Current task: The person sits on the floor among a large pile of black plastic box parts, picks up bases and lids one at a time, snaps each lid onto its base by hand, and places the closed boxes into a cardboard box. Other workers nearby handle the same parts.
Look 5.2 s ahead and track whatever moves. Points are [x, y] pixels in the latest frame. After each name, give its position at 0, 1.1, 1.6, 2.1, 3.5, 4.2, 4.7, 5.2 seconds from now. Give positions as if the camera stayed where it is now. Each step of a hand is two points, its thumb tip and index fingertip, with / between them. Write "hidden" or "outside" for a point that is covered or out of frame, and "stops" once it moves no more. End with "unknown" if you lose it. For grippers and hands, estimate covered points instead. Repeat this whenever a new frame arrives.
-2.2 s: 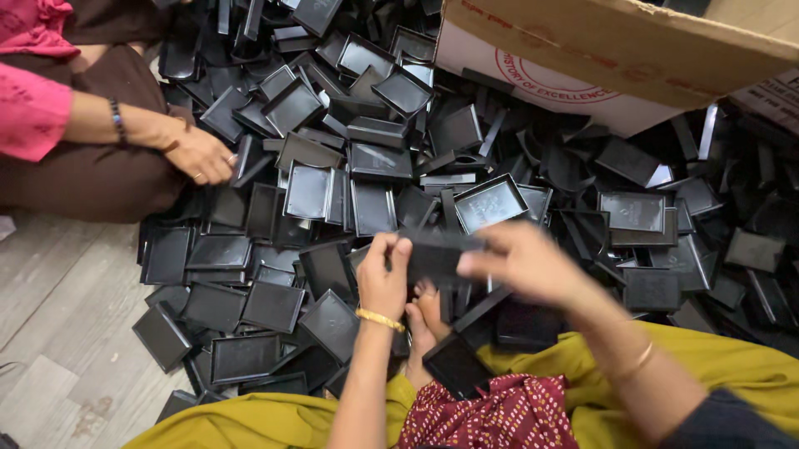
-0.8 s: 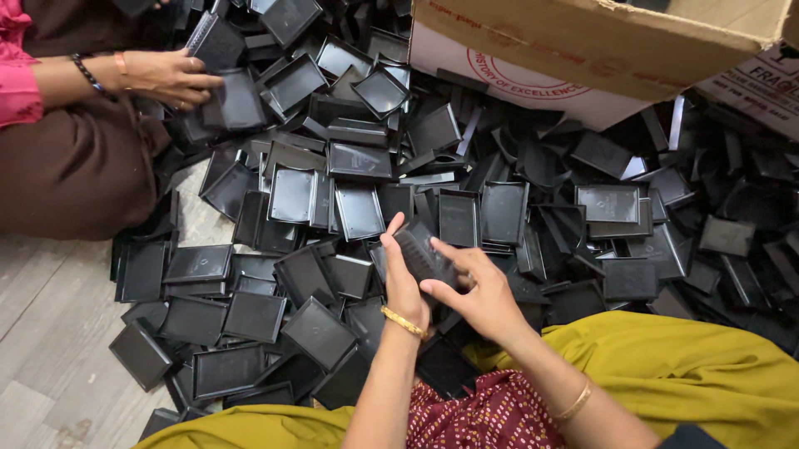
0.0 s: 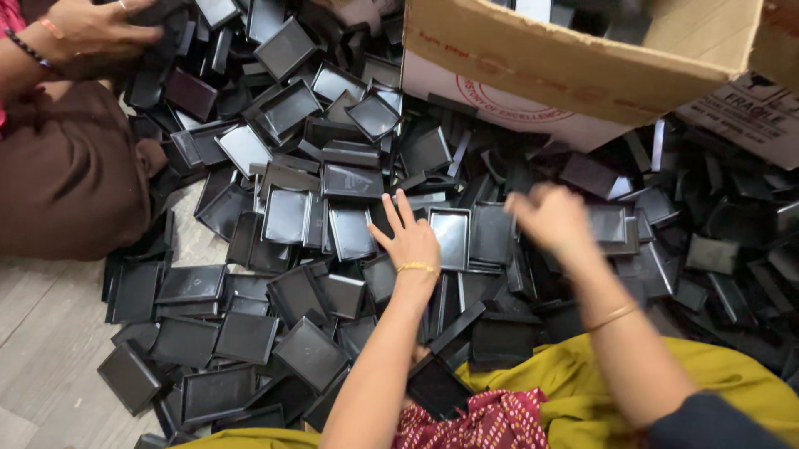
black plastic box: hidden [435, 278] [438, 301] hidden hidden hidden hidden hidden
left hand: [434, 226]/[419, 221] [405, 253]/[425, 236] [387, 254]/[392, 274] [114, 275]/[108, 290] [249, 265]/[224, 255] [190, 365]/[179, 359] [265, 440]/[270, 427] [271, 359]/[286, 344]
right hand: [512, 202]/[527, 197] [445, 297]/[447, 259] [459, 328]/[456, 306] [362, 346]/[343, 343] [416, 217]/[394, 193] [533, 197]/[554, 175] [608, 94]/[587, 95] [472, 229]/[469, 212]

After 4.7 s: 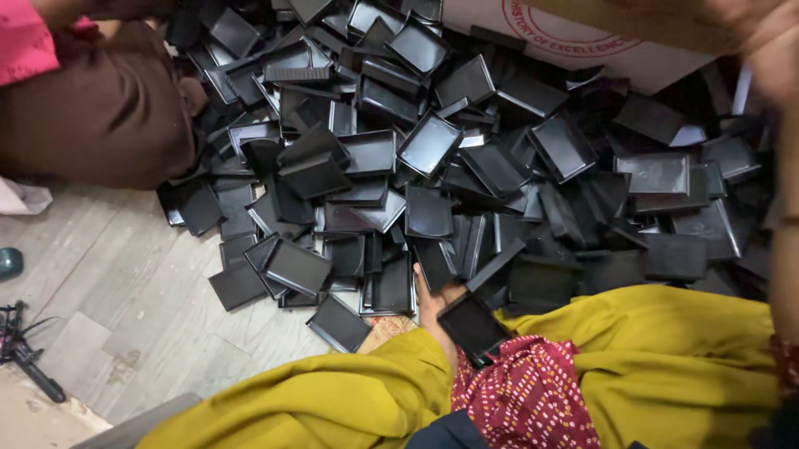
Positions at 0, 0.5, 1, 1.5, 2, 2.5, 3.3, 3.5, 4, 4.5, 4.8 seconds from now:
black plastic box base: hidden [299, 264] [418, 220] [399, 280] [432, 269] [438, 268] hidden hidden hidden hidden hidden
black plastic box lid: hidden hidden hidden [481, 199] [457, 243] [455, 261] hidden hidden hidden hidden hidden
black plastic box base: hidden hidden hidden hidden hidden hidden [404, 303] [406, 253] [411, 258] [427, 254] [421, 264]
black plastic box lid: hidden hidden hidden hidden hidden hidden [567, 145] [561, 133] [432, 245] [442, 254] [426, 253]
left hand: [300, 369]/[304, 359] [305, 297]/[319, 285] [403, 218]/[387, 200] [367, 252]/[386, 232] [406, 229]/[432, 220] [399, 234]/[434, 219] [402, 273]/[395, 272] [417, 273]/[401, 257] [388, 224]/[405, 208] [382, 220]/[420, 208] [363, 216]/[384, 231]
right hand: [685, 19]/[659, 24] [509, 182]/[507, 165] [515, 195]/[522, 185] [466, 201]/[482, 185] [454, 271]/[461, 242] [456, 294]/[456, 261] [608, 75]/[641, 50] [539, 138]/[566, 79] [439, 276]/[440, 253] [442, 294]/[448, 249] [440, 294]/[445, 263]

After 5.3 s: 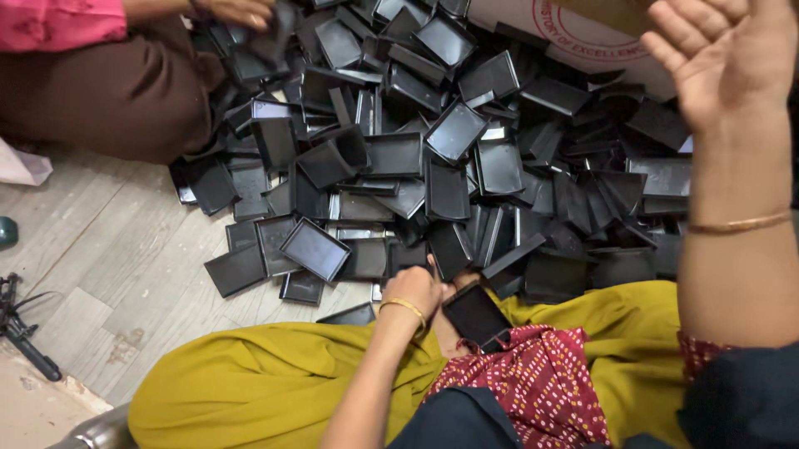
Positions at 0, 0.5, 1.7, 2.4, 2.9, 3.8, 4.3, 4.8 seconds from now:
black plastic box base: [407, 259] [392, 205] [441, 226] [449, 231] [445, 245] hidden hidden hidden
black plastic box lid: hidden hidden [461, 214] [461, 228] [448, 232] hidden hidden hidden
black plastic box base: hidden hidden hidden hidden hidden [371, 207] [320, 242] [407, 238]
black plastic box lid: hidden hidden hidden hidden hidden [424, 203] [391, 204] [424, 215]
left hand: [446, 280]/[426, 283] [364, 183]/[387, 163] [414, 191]/[433, 187] [418, 190]/[442, 184] [417, 196]/[401, 222] [378, 205]/[363, 183] [286, 224]/[309, 203] [370, 198]/[400, 187]
right hand: [660, 22]/[646, 39] [524, 159]/[540, 146] [457, 231]/[472, 189] [453, 258]/[457, 215] [456, 254]/[457, 238] [451, 221]/[452, 203] [427, 233]/[384, 204] [429, 248]/[451, 224]

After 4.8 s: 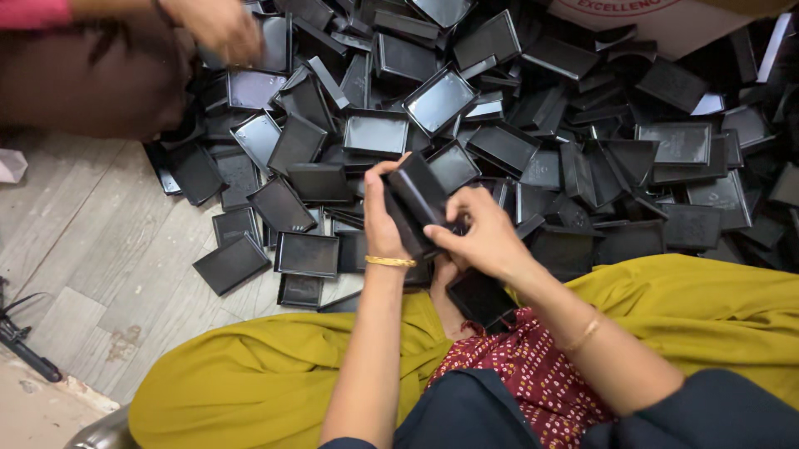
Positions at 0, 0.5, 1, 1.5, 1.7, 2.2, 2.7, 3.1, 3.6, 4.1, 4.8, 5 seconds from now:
black plastic box base: [406, 218] [419, 226] [500, 74] hidden hidden hidden hidden hidden hidden hidden hidden hidden
black plastic box lid: [422, 193] [426, 221] [504, 69] hidden hidden hidden hidden hidden hidden hidden hidden hidden
black plastic box base: hidden hidden [312, 185] [341, 177] [435, 199] [434, 203] [441, 226] [449, 165] hidden hidden hidden hidden
black plastic box lid: hidden hidden hidden [409, 131] [437, 133] [480, 194] [447, 217] [453, 160] hidden hidden hidden hidden
black plastic box lid: hidden hidden hidden hidden hidden hidden hidden hidden [453, 184] [505, 169] [507, 161] [467, 176]
black plastic box base: hidden hidden hidden hidden hidden hidden hidden hidden hidden [368, 182] [438, 171] [445, 182]
left hand: [365, 178]/[396, 166] [373, 177]/[408, 184] [329, 198]/[331, 215] [360, 191]/[347, 169] [411, 201]/[413, 161] [411, 166]/[433, 143] [400, 169]/[424, 183] [371, 191]/[374, 196] [392, 185]/[402, 182] [350, 173]/[319, 157] [427, 145]/[434, 125] [412, 157]/[440, 130]
right hand: [429, 227]/[450, 201] [441, 248]/[434, 226] [528, 118]/[539, 111] [438, 174]/[422, 156] [470, 151]/[470, 139] [469, 203]/[483, 161] [448, 235]/[443, 219] [484, 171]/[498, 168] [445, 215]/[458, 158] [519, 174]/[491, 160] [496, 206]/[519, 144] [473, 221]/[488, 162]

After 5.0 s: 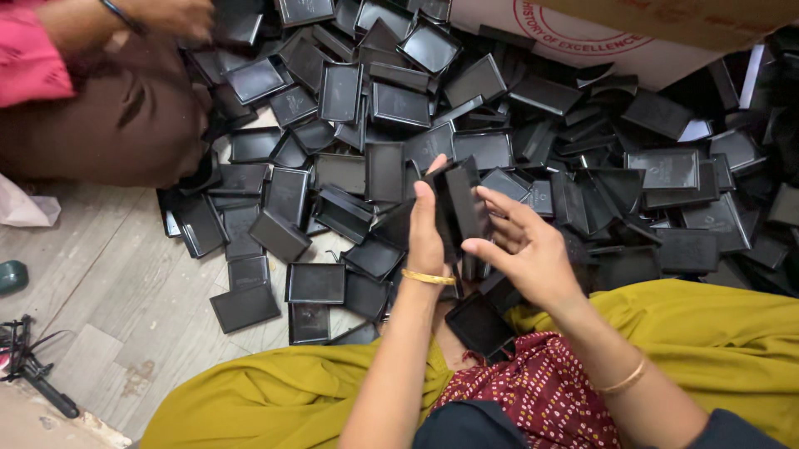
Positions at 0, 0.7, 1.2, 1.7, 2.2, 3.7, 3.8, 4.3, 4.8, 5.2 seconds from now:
black plastic box lid: [466, 203] [459, 232] hidden hidden hidden hidden hidden hidden hidden hidden
black plastic box base: [446, 210] [457, 246] hidden hidden hidden hidden hidden hidden hidden hidden
black plastic box base: hidden hidden [311, 320] [348, 222] [338, 252] [463, 156] [603, 16] hidden hidden hidden
black plastic box lid: hidden hidden [440, 267] [444, 263] [425, 237] [465, 151] [605, 11] hidden hidden hidden
black plastic box base: hidden hidden hidden hidden [384, 243] [390, 233] [390, 237] [410, 251] [431, 270] [428, 276]
black plastic box lid: hidden hidden hidden hidden hidden hidden hidden [477, 181] [436, 262] [431, 266]
left hand: [412, 187]/[438, 160] [453, 209]/[423, 218] [303, 298]/[289, 297] [337, 233]/[334, 210] [298, 239]/[317, 212] [399, 226]/[380, 205] [406, 247]/[386, 208] [366, 218]/[396, 208] [393, 218]/[406, 227] [372, 226]/[396, 242]
right hand: [474, 247]/[486, 189] [490, 257]/[476, 245] [547, 130]/[533, 125] [460, 258]/[460, 229] [437, 256]/[431, 214] [503, 167]/[514, 150] [544, 107]/[554, 75] [478, 227]/[480, 167] [447, 289]/[434, 261] [445, 304]/[446, 268]

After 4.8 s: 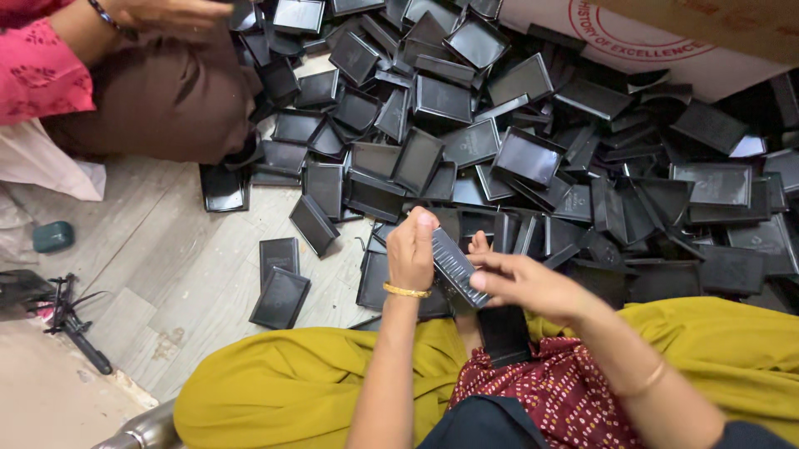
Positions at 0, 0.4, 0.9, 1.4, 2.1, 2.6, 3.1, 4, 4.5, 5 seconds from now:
black plastic tray: [504, 334] [504, 334] [504, 334] [504, 334] [465, 321] [472, 263] hidden hidden hidden hidden
left hand: [422, 214]/[433, 224] [401, 220]/[422, 238] [372, 264]/[346, 261] [388, 215]/[372, 203] [448, 307]/[447, 292] [412, 224]/[406, 191] [455, 119]/[437, 72] [440, 240]/[443, 219] [554, 314]/[591, 323] [614, 167]/[653, 165]
right hand: [470, 289]/[458, 261] [466, 304]/[470, 268] [727, 75]/[699, 79] [444, 270]/[424, 240] [507, 316]/[466, 267] [679, 149]/[700, 97] outside [667, 215]/[741, 178] [536, 420]/[613, 436] [613, 238]/[689, 263]

